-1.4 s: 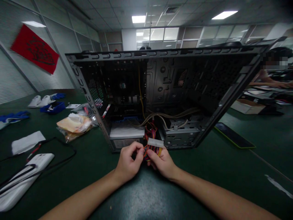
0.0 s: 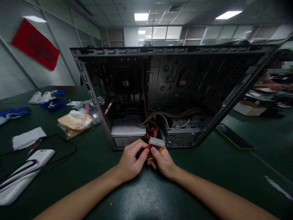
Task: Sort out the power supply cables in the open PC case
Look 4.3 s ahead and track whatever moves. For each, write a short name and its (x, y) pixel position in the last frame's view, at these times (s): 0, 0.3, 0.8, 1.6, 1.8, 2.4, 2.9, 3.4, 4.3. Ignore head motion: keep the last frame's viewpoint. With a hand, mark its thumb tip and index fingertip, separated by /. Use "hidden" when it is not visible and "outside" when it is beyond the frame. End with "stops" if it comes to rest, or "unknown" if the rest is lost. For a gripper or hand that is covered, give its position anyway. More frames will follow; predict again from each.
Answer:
multicolored power cable bundle with white 24-pin connector: (156, 145) (153, 143) (152, 142) (151, 143) (151, 143) (151, 143) (150, 144) (151, 146) (146, 146)
left hand: (148, 151)/(150, 154) (146, 147)/(147, 152) (146, 146)/(147, 152) (146, 147)/(147, 152) (146, 147)/(148, 150) (148, 149)/(149, 154) (149, 150)/(151, 154) (150, 151)/(152, 155) (149, 153)/(153, 147)
right hand: (151, 148)/(148, 164) (152, 147)/(148, 165) (151, 147)/(148, 165) (150, 147)/(149, 166) (150, 147)/(149, 166) (153, 147)/(149, 166) (152, 147)/(148, 167) (153, 149)/(147, 167) (151, 149)/(148, 170)

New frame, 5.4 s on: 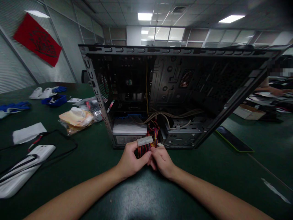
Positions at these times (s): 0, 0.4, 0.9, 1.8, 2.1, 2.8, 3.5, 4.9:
multicolored power cable bundle with white 24-pin connector: (145, 144) (146, 143) (143, 146) (140, 143) (137, 151) (141, 154) (142, 158) (126, 105)
left hand: (150, 152)/(152, 145) (149, 148)/(150, 150) (153, 154)/(152, 157) (146, 150)/(150, 148) (149, 160)/(152, 151) (152, 165)/(155, 150) (154, 167)/(160, 170) (159, 168)/(163, 165)
right hand: (151, 148)/(148, 168) (153, 146)/(148, 166) (152, 149)/(150, 169) (146, 163)/(144, 161) (148, 166)/(146, 163) (148, 162)/(143, 159) (147, 166)/(139, 160) (125, 109)/(129, 110)

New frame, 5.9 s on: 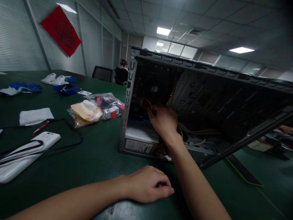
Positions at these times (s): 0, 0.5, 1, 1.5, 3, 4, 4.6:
multicolored power cable bundle with white 24-pin connector: (147, 105) (145, 105) (146, 104) (151, 113) (152, 118) (156, 182) (163, 176)
left hand: (172, 194)/(172, 194) (173, 197)/(166, 197) (170, 184)/(173, 179) (152, 139)/(157, 124) (151, 141)/(157, 125) (156, 159)/(162, 160) (159, 162)/(160, 161)
right hand: (150, 109)/(151, 112) (144, 108)/(147, 112) (145, 106)/(148, 111) (139, 208)/(152, 205) (141, 183)/(150, 188) (150, 217)/(153, 194) (157, 181)/(160, 193)

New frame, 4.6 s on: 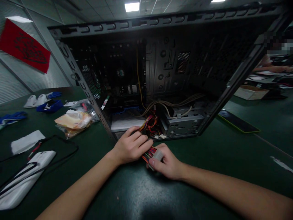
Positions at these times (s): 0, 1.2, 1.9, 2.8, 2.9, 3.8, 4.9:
multicolored power cable bundle with white 24-pin connector: (155, 156) (144, 162) (145, 155) (144, 136) stops
left hand: (148, 146)/(151, 144) (159, 172)/(159, 152) (162, 164)/(156, 146) (147, 138)/(153, 143) (148, 137)/(152, 145) (148, 138)/(154, 146) (146, 137)/(147, 151)
right hand: (147, 163)/(155, 172) (147, 175)/(156, 172) (152, 159)/(151, 161) (151, 148)/(150, 149) (151, 146)/(150, 145) (151, 149)/(151, 150) (154, 144)/(153, 145)

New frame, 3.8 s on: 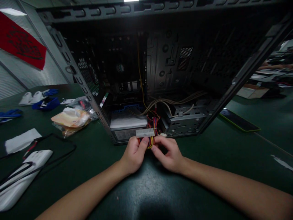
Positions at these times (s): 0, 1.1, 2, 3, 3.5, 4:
left hand: (149, 136)/(155, 144) (147, 136)/(148, 149) (152, 138)/(158, 135) (151, 139)/(155, 133) (153, 139)/(154, 132) (152, 140)/(154, 137)
right hand: (151, 148)/(151, 148) (155, 142)/(154, 144) (152, 144)/(150, 145) (153, 142)/(153, 145) (153, 142)/(154, 144) (156, 140)/(157, 145)

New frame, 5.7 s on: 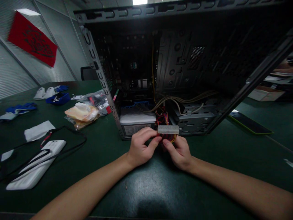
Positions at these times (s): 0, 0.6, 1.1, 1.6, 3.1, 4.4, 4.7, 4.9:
multicolored power cable bundle with white 24-pin connector: (168, 133) (166, 133) (166, 129) (165, 131) (161, 133) (150, 134) (145, 138) (146, 143)
left hand: (160, 138)/(162, 139) (161, 139)/(160, 146) (158, 136)/(158, 143) (158, 138)/(159, 142) (159, 140)/(161, 139) (156, 140)/(161, 136) (152, 145)/(159, 143) (155, 152)/(159, 149)
right hand: (165, 140)/(165, 148) (162, 143)/(160, 145) (165, 138)/(165, 143) (164, 139)/(165, 145) (161, 141)/(160, 143) (155, 155)/(151, 149) (155, 161)/(147, 149) (158, 163)/(149, 154)

